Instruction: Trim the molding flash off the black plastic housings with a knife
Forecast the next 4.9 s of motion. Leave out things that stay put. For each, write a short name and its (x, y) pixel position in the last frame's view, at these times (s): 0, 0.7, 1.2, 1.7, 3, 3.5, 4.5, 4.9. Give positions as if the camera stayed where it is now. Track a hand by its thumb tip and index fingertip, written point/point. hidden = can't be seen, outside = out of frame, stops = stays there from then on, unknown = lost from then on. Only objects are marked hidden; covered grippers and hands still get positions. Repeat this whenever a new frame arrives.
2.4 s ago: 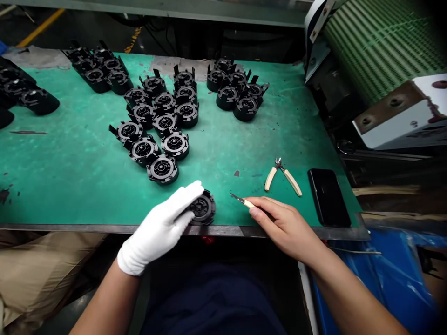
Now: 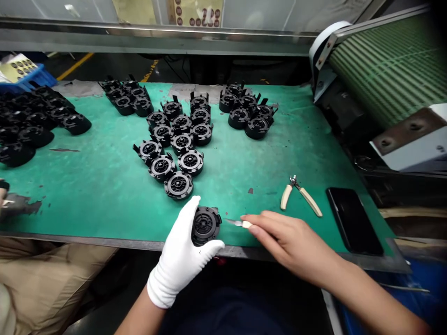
trimming knife with cream handle: (243, 224) (252, 201) (232, 212) (245, 216) (232, 238) (235, 237) (231, 232) (230, 231)
round black plastic housing: (205, 223) (208, 223) (208, 224) (206, 231) (213, 230) (214, 233) (217, 225) (217, 226)
left hand: (219, 240)/(197, 201) (198, 227)/(199, 202) (219, 231)/(201, 201) (213, 251)/(200, 203) (232, 251)/(213, 206) (234, 251)/(211, 208) (235, 243)/(209, 205) (234, 243)/(209, 206)
right hand: (255, 229)/(243, 222) (261, 205)/(252, 201) (238, 215)/(231, 211) (263, 225)/(247, 209) (245, 248)/(235, 230) (247, 251)/(238, 229) (242, 237)/(232, 226) (241, 235)/(233, 223)

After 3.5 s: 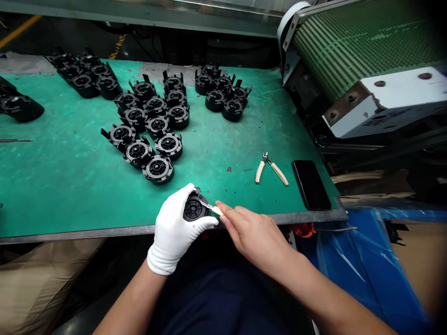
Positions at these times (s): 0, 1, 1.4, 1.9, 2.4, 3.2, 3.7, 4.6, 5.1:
trimming knife with cream handle: (215, 209) (211, 206) (211, 205) (212, 205) (215, 206) (216, 202) (216, 203) (236, 195) (229, 193)
left hand: (214, 220)/(191, 186) (215, 214)/(189, 183) (214, 214)/(189, 184) (217, 214)/(190, 185) (218, 218)/(188, 184) (218, 217)/(190, 184) (218, 217)/(191, 184) (214, 214)/(203, 211) (211, 214)/(201, 220)
right hand: (226, 219)/(218, 202) (221, 208)/(212, 200) (220, 206)/(213, 198) (222, 207)/(216, 200) (223, 209)/(222, 217) (224, 206)/(227, 212) (223, 206)/(232, 212) (241, 201)/(242, 209) (238, 197)/(226, 195)

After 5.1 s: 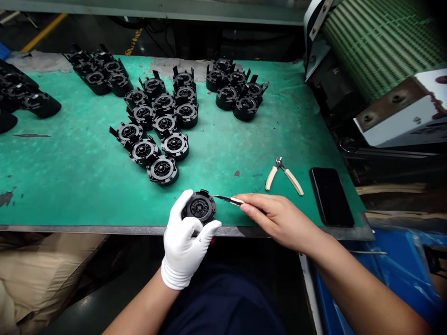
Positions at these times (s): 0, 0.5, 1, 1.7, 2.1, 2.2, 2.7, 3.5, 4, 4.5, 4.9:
trimming knife with cream handle: (235, 201) (218, 201) (222, 215) (221, 197) (234, 207) (233, 206) (232, 221) (229, 204) (229, 217) (224, 219) (227, 207)
round black plastic housing: (200, 207) (200, 207) (201, 207) (204, 207) (213, 207) (212, 206) (210, 206) stops
left hand: (214, 222)/(203, 227) (216, 219)/(192, 190) (217, 219)/(193, 191) (214, 235)/(190, 206) (224, 226)/(195, 188) (224, 221)/(200, 185) (227, 225)/(204, 188) (220, 223)/(195, 183) (223, 221)/(199, 186) (226, 222)/(199, 189) (225, 220)/(203, 191)
right hand: (243, 207)/(231, 202) (231, 204)/(220, 198) (236, 223)/(225, 211) (227, 201)/(217, 196) (246, 211)/(234, 206) (245, 213)/(236, 208) (244, 230)/(234, 221) (239, 208)/(232, 203) (238, 227)/(229, 221) (234, 231)/(225, 223) (238, 214)/(229, 203)

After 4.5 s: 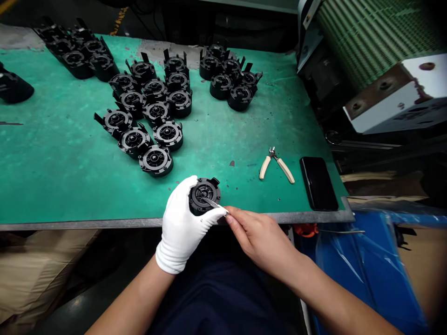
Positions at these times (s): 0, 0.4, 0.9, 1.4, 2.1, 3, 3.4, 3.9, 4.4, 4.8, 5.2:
trimming knife with cream handle: (220, 207) (223, 196) (224, 192) (229, 205) (237, 197) (225, 193) (228, 212) (226, 211) (223, 209) (222, 210) (239, 207)
left hand: (222, 210)/(195, 178) (222, 208)/(199, 180) (220, 206)/(200, 180) (226, 205)/(199, 184) (219, 207)/(200, 179) (206, 210)/(201, 174) (221, 215)/(196, 180) (222, 216)/(196, 180) (221, 215)/(197, 180) (222, 216)/(198, 179) (206, 199)/(203, 168)
right hand: (230, 218)/(221, 211) (235, 202)/(225, 192) (232, 195)/(226, 186) (241, 208)/(233, 200) (245, 204)/(236, 195) (235, 195)/(228, 188) (243, 220)/(227, 207) (239, 221)/(224, 208) (235, 215)/(222, 205) (234, 215)/(219, 208) (251, 209)/(235, 205)

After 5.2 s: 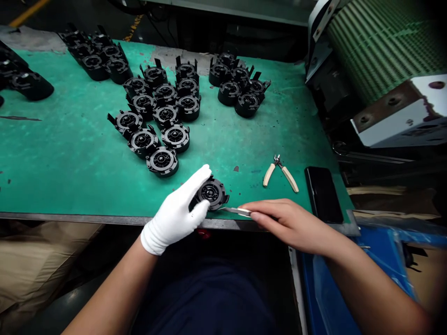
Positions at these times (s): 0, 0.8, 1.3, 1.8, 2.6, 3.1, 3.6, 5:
trimming knife with cream handle: (242, 212) (234, 200) (233, 195) (231, 197) (230, 212) (228, 214) (225, 211) (253, 222)
round black plastic housing: (211, 193) (212, 200) (216, 199) (216, 201) (210, 197) (210, 196) (209, 196) (208, 149)
left hand: (210, 203)/(208, 172) (220, 214)/(213, 175) (226, 212)/(211, 177) (226, 207)/(210, 177) (219, 215)/(206, 176) (217, 213)/(206, 176) (217, 215)/(209, 175) (211, 175)/(204, 144)
right hand: (253, 215)/(238, 210) (245, 202)/(234, 196) (244, 201)/(235, 192) (241, 203)/(234, 193) (240, 221)/(228, 209) (238, 221)/(225, 212) (236, 217)/(224, 210) (262, 229)/(240, 231)

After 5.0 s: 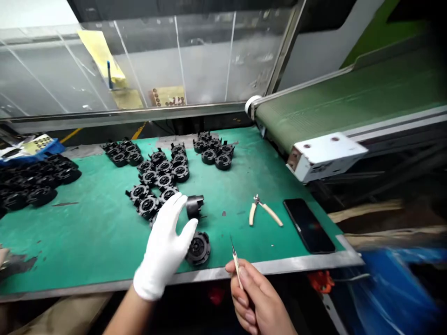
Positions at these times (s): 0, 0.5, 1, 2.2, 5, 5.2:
trimming knife with cream handle: (236, 262) (245, 263) (253, 264) (253, 256) (239, 286) (220, 290)
round black plastic housing: (193, 207) (201, 207) (208, 208) (225, 189) (223, 180) (223, 180)
round black plastic housing: (198, 248) (198, 248) (198, 248) (198, 248) hidden (210, 245)
right hand: (240, 266)/(229, 273) outside/(437, 292) (256, 270)/(243, 274) (258, 257)/(248, 264) (251, 285)/(239, 292) (224, 286)/(215, 298)

